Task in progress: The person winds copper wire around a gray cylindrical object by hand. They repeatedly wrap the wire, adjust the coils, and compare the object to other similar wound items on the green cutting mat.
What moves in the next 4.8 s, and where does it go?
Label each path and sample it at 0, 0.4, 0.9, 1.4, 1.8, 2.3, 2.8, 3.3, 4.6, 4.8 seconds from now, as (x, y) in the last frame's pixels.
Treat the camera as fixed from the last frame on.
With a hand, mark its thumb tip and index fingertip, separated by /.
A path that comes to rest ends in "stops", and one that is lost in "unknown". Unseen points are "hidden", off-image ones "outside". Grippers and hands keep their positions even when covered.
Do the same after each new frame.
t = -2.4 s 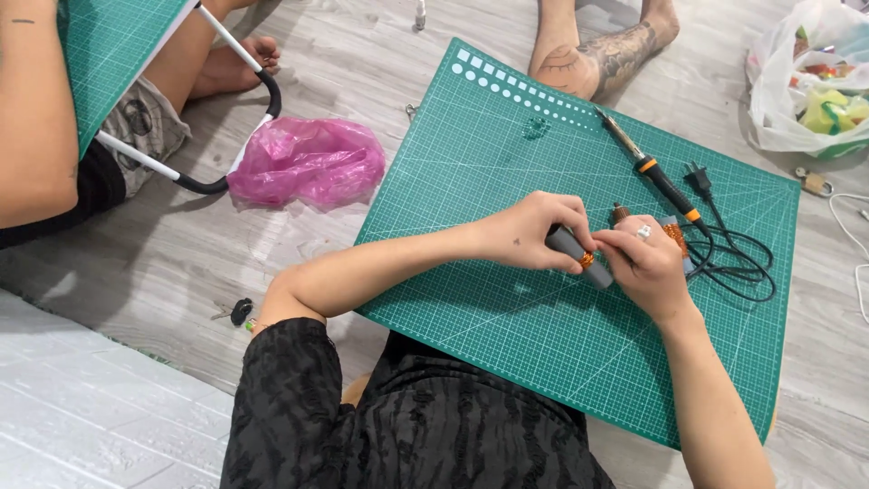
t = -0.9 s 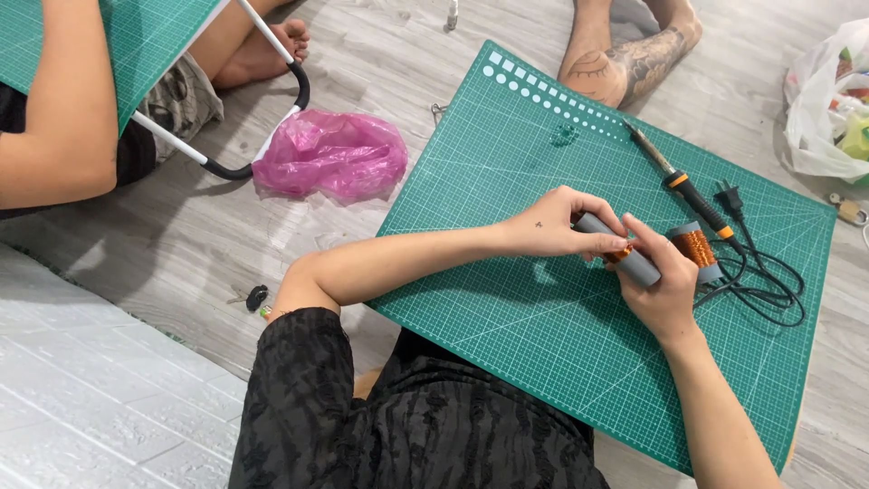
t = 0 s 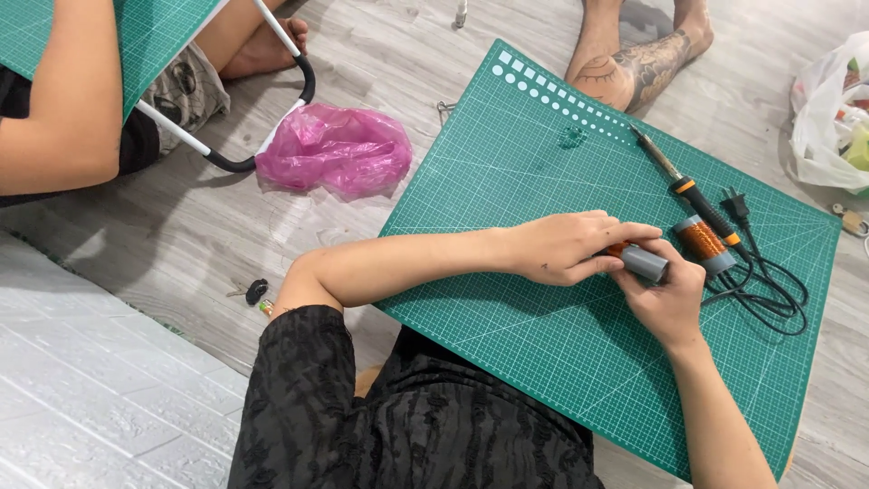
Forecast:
long gray tube with copper winding: (625, 254) (619, 255) (625, 242) (625, 240) (625, 242) (621, 235) (613, 231) (591, 160) (500, 102) (520, 110)
small brown tool wrapped in copper wire: hidden hidden hidden hidden hidden hidden (645, 258) (668, 233) (691, 241) (715, 234)
short gray spool of copper wire: (705, 244) (702, 213) stops
left hand: (619, 258)/(662, 228) (620, 262)/(653, 231) (624, 251)/(653, 223) (628, 246)/(652, 228) (626, 247)/(649, 229) (624, 233)/(642, 227) (617, 244)/(621, 231) (609, 167)/(608, 158) (508, 86)/(509, 76) (520, 93)/(532, 92)
right hand: (608, 261)/(628, 242) (605, 267)/(621, 250) (613, 249)/(626, 253) (608, 250)/(618, 249) (611, 253)/(618, 251) (615, 245)/(624, 241) (615, 244)/(625, 235) (660, 231)/(677, 203) (672, 238)/(688, 215) (703, 227)/(717, 213)

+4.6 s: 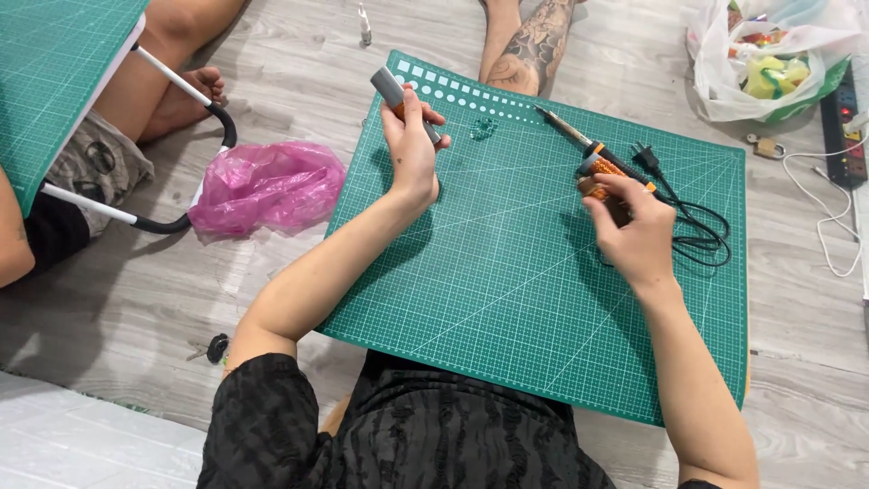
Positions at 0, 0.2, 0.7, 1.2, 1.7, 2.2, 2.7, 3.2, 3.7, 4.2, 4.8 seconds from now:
long gray tube with copper winding: (406, 109) (427, 112) (527, 196) (507, 171) (472, 135) (445, 121) (417, 108) (499, 159) (490, 144) (532, 210) (531, 209)
small brown tool wrapped in copper wire: (608, 201) (626, 190) (605, 192) (578, 213) (552, 225) (578, 211) (566, 218) (568, 219) (580, 217) (568, 231) (573, 221)
left hand: (407, 93)/(409, 82) (422, 97)/(435, 93) (535, 192)/(549, 197) (516, 163)/(524, 168) (480, 124)/(491, 118) (455, 111)/(459, 102) (423, 96)/(424, 86) (512, 158)/(509, 154) (504, 144)/(502, 140) (544, 218)/(546, 198) (543, 217)/(551, 198)
right hand: (592, 202)/(599, 178) (616, 186)/(625, 170) (609, 188)/(618, 169) (572, 213)/(580, 190) (546, 229)/(552, 207) (581, 216)/(587, 190) (565, 219)/(569, 196) (561, 218)/(575, 196) (572, 217)/(588, 195) (544, 225)/(553, 213) (552, 225)/(546, 220)

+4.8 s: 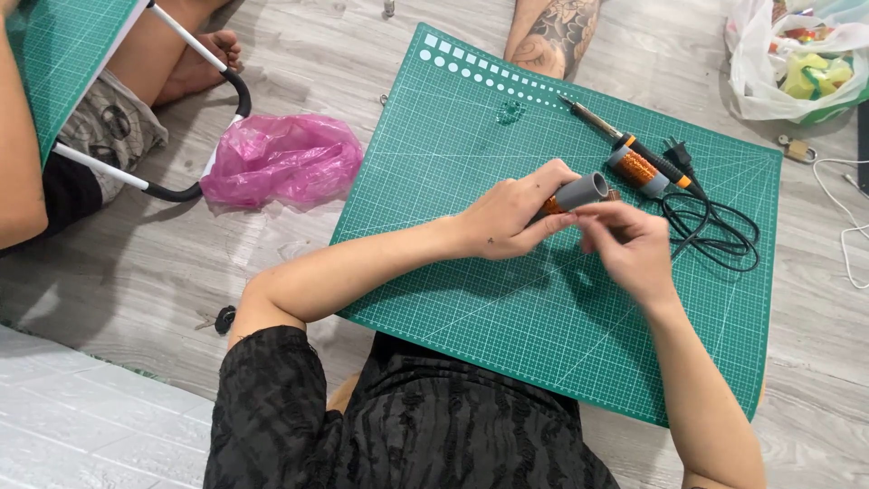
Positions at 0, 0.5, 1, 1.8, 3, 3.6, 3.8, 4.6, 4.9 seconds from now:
long gray tube with copper winding: (561, 201) (517, 132) (557, 185) (537, 158) (565, 241) (560, 235) (561, 215) (572, 197) (578, 229)
left hand: (573, 211)/(583, 190) (536, 138)/(532, 116) (572, 199)/(579, 172) (555, 160)/(561, 149) (567, 257)/(582, 239) (555, 242)/(569, 216) (561, 224)/(567, 207) (569, 201)/(586, 178) (575, 229)/(595, 216)
right hand: (577, 219)/(572, 214) (643, 183)/(644, 177) (562, 224)/(595, 200) (560, 224)/(563, 219) (587, 208)/(592, 201) (581, 217)/(578, 213) (574, 219)/(570, 216) (571, 224)/(562, 219) (574, 226)/(571, 230)

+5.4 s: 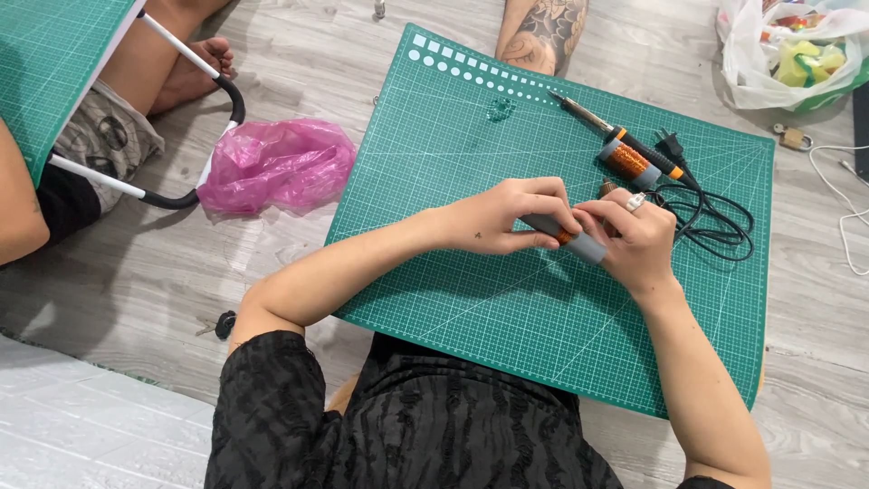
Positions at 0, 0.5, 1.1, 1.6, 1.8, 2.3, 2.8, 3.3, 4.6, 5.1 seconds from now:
long gray tube with copper winding: (563, 235) (555, 239) (550, 195) (552, 177) (552, 176) (556, 183) (558, 185) (566, 209) (541, 186) (539, 182)
left hand: (560, 239)/(575, 230) (549, 243)/(560, 233) (552, 200)/(560, 195) (551, 182)/(560, 162) (548, 179)/(561, 160) (555, 199)/(561, 167) (555, 195)/(563, 169) (559, 208)/(569, 191) (550, 202)/(555, 182) (545, 191)/(553, 172)
right hand: (578, 202)/(580, 208) (580, 200)/(583, 205) (571, 212)/(559, 205) (573, 211)/(550, 206) (574, 212)/(545, 207) (574, 215)/(543, 208) (572, 214)/(547, 210) (590, 206)/(569, 214) (571, 211)/(570, 210) (554, 224)/(549, 224)

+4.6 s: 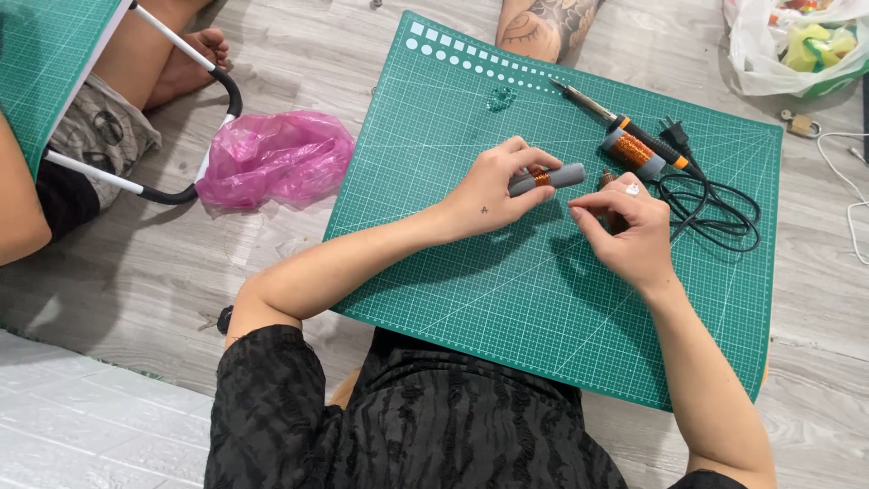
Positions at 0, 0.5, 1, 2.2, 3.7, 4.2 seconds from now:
long gray tube with copper winding: (543, 179) (540, 175) (547, 218) (552, 209) (554, 190) (547, 197)
left hand: (552, 195)/(557, 175) (547, 184)/(556, 164) (544, 228)/(551, 216) (545, 208)/(556, 199) (555, 197)/(558, 188) (550, 207)/(554, 190)
right hand: (574, 204)/(572, 203) (557, 217)/(551, 217) (571, 205)/(567, 207) (576, 214)/(558, 211) (560, 206)/(557, 206) (558, 204)/(562, 209)

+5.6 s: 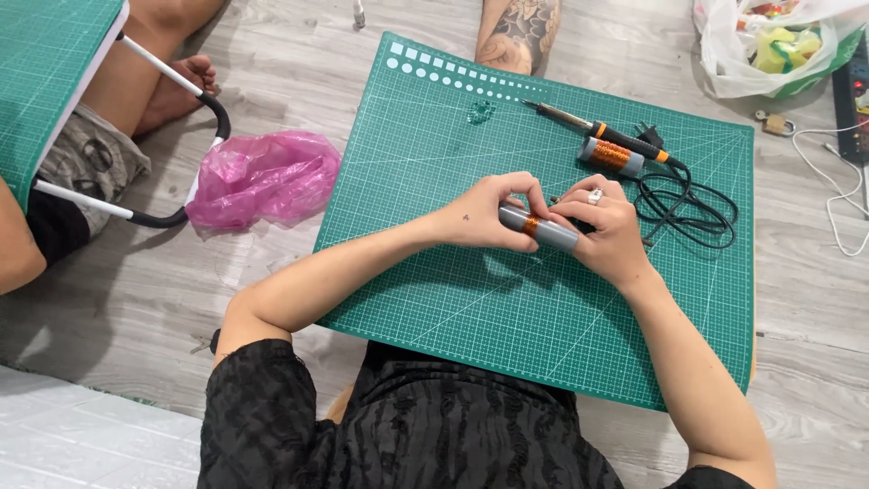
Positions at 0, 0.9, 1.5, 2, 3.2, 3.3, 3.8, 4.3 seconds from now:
long gray tube with copper winding: (536, 227) (532, 201) (530, 193) (514, 167) (432, 81) (434, 80) (509, 146) (527, 180)
small brown tool wrapped in copper wire: (584, 220) (583, 213) (571, 212) (572, 199) (593, 198) (597, 196) (586, 202) (569, 217)
left hand: (532, 243)/(544, 217) (538, 214)/(532, 191) (542, 205)/(532, 181) (528, 174)/(511, 151) (447, 82)/(424, 73) (451, 82)/(428, 71) (521, 160)/(510, 137) (538, 187)/(531, 169)
right hand: (544, 211)/(550, 216) (572, 219)/(572, 193) (561, 212)/(577, 213) (565, 199)/(565, 172) (599, 183)/(589, 179) (602, 183)/(592, 174) (589, 192)/(576, 176) (575, 196)/(557, 190)

